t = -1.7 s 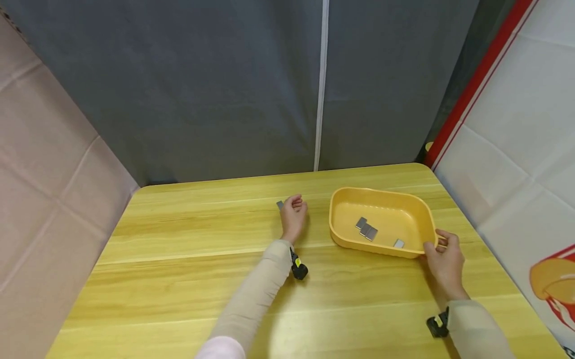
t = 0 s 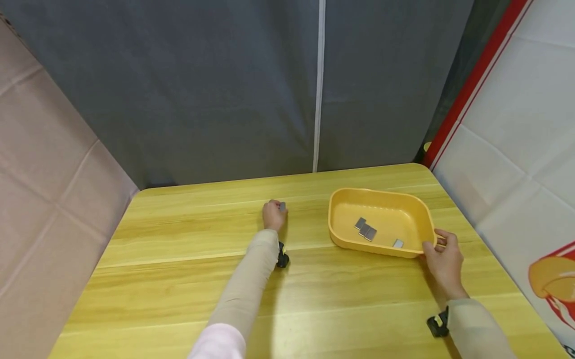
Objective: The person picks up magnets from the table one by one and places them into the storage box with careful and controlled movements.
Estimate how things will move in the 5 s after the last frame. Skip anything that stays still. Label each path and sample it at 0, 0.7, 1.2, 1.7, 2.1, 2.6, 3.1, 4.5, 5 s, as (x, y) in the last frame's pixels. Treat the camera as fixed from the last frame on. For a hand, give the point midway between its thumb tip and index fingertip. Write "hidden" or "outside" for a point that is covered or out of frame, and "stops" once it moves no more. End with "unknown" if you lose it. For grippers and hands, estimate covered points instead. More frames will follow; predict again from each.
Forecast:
small gray rectangular magnet: (283, 206) (286, 207) (288, 209) (289, 209) (290, 210) (291, 211) (292, 210) (300, 204) (307, 201)
left hand: (284, 207) (284, 210) (286, 212) (286, 213) (287, 212) (289, 213) (290, 214) (297, 210) (305, 206)

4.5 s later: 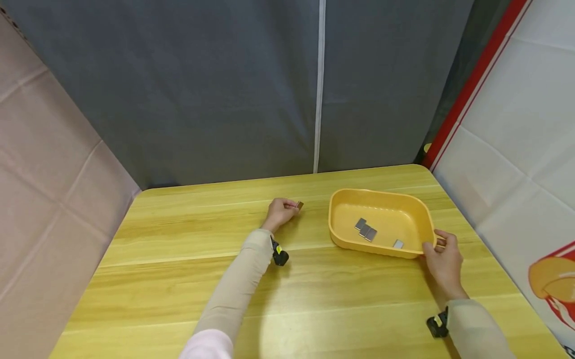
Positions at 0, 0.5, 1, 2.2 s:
small gray rectangular magnet: (300, 204) (308, 201) (321, 197) (348, 199)
left hand: (298, 210) (305, 207) (319, 202) (345, 203)

